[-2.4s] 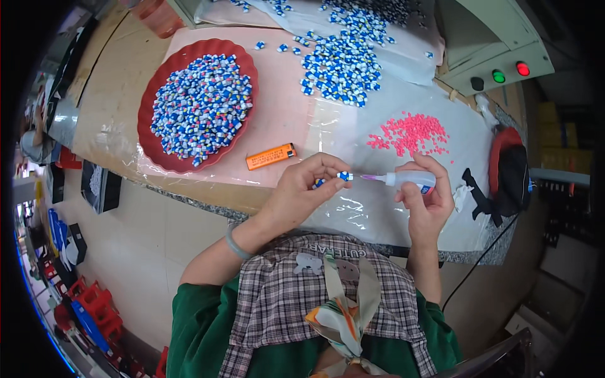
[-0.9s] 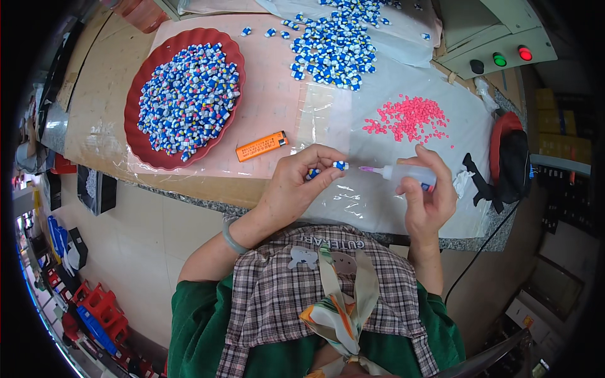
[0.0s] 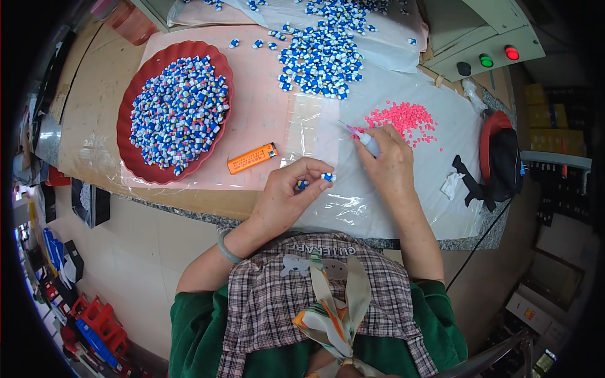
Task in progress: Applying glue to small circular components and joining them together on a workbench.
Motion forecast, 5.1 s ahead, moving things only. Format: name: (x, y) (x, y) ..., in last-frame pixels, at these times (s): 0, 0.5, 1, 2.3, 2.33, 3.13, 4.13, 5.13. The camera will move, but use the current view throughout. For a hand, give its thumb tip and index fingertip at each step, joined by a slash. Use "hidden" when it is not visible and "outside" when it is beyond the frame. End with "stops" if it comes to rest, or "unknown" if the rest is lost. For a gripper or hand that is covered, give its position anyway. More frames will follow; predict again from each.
small clear glue bottle with purple nozzle: (370, 144) (364, 142) (362, 144) (365, 174) (366, 170) (376, 169) (397, 188) (406, 172)
left hand: (325, 185)/(327, 172) (325, 186)/(328, 173) (324, 185)/(327, 173) (328, 182)/(334, 170) (328, 180)/(335, 169) (290, 103)/(285, 95) (331, 187)/(335, 170) (326, 184)/(331, 170)
right hand: (362, 142)/(370, 134) (362, 144)/(363, 132) (358, 147)/(361, 137) (341, 178)/(351, 161) (342, 176)/(352, 158) (359, 173)/(363, 159) (400, 192)/(411, 159) (409, 171)/(412, 149)

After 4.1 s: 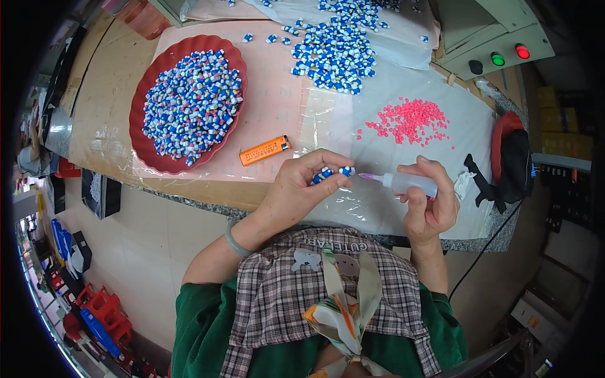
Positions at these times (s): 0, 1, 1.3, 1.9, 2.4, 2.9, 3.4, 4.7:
small clear glue bottle with purple nozzle: (408, 183) (418, 167) (393, 151) (373, 144) (373, 147) (376, 169) (367, 170) (388, 156)
small blue and white component: (347, 171) (341, 167) (333, 168) (334, 172) (333, 171) (337, 172) (339, 175) hidden
small bunch of blue and white components: (322, 175) (316, 172) (310, 174) (310, 176) (309, 175) (314, 177) (322, 178) hidden
left hand: (343, 181)/(347, 165) (338, 178)/(343, 164) (331, 176)/(335, 162) (332, 180)/(336, 168) (331, 179)/(335, 167) (334, 181)/(339, 166) (336, 182)/(343, 168) (327, 107)/(333, 108)
right hand: (411, 187)/(423, 154) (421, 166)/(424, 145) (382, 158)/(386, 137) (370, 146)/(371, 132) (371, 152)/(372, 137) (353, 176)/(361, 169) (345, 178)/(354, 163) (381, 158)/(383, 144)

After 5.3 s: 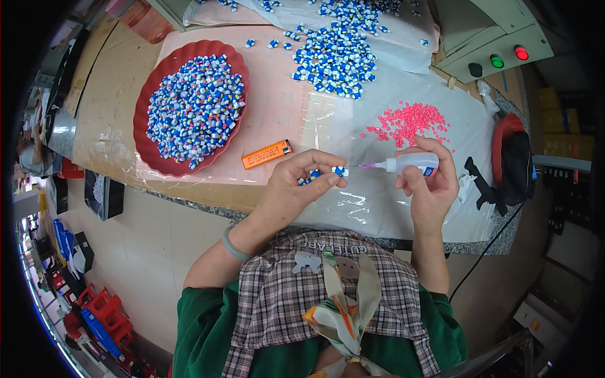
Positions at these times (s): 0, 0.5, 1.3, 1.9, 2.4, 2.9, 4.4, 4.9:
small clear glue bottle with purple nozzle: (411, 163) (404, 181) (397, 184) (415, 153) (373, 139) (382, 154) (376, 165) (396, 160)
small bunch of blue and white components: (310, 177) (315, 180) (316, 179) (312, 178) (313, 181) (312, 178) (329, 176) hidden
left hand: (337, 177)/(343, 165) (340, 184)/(344, 169) (340, 184)/(344, 169) (338, 181)/(342, 169) (337, 185)/(342, 173) (337, 180)/(342, 165) (341, 178)/(346, 163) (219, 105)/(224, 99)
right hand: (408, 162)/(418, 136) (406, 184)/(420, 149) (384, 189)/(408, 155) (404, 159)/(413, 146) (367, 139)/(373, 130) (360, 160)/(360, 160) (351, 172)/(362, 160) (377, 160)/(379, 157)

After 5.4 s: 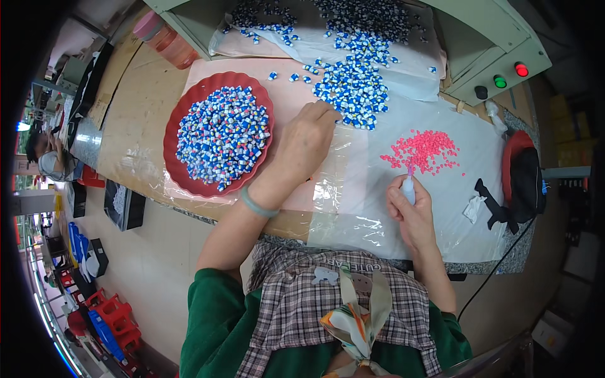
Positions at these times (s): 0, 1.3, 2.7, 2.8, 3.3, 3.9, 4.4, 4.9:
small clear glue bottle with purple nozzle: (408, 189) (416, 206) (427, 181) (417, 176) (404, 171) (404, 195) (393, 201) (394, 205)
left hand: (331, 125)/(338, 118) (357, 204)/(360, 192) (356, 203)/(358, 195) (356, 204)/(358, 195) (357, 206)/(360, 197) (359, 204)/(360, 194) (360, 210)/(363, 198) (360, 208)/(364, 200)
right hand: (392, 189)/(394, 190) (416, 204)/(427, 176) (416, 179)/(424, 166) (408, 174)/(415, 167) (403, 172)/(406, 163) (380, 202)/(386, 195) (370, 206)/(379, 200) (370, 206)/(380, 198)

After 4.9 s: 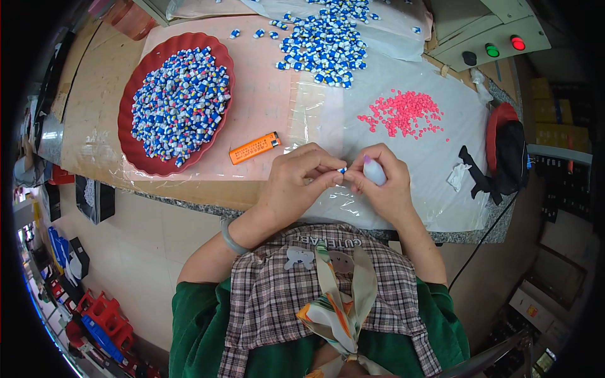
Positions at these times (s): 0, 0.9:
small clear glue bottle with purple nozzle: (374, 171) (387, 157)
left hand: (335, 175)/(339, 165) (328, 103)/(331, 91)
right hand: (347, 173)/(358, 163) (366, 160)/(369, 154)

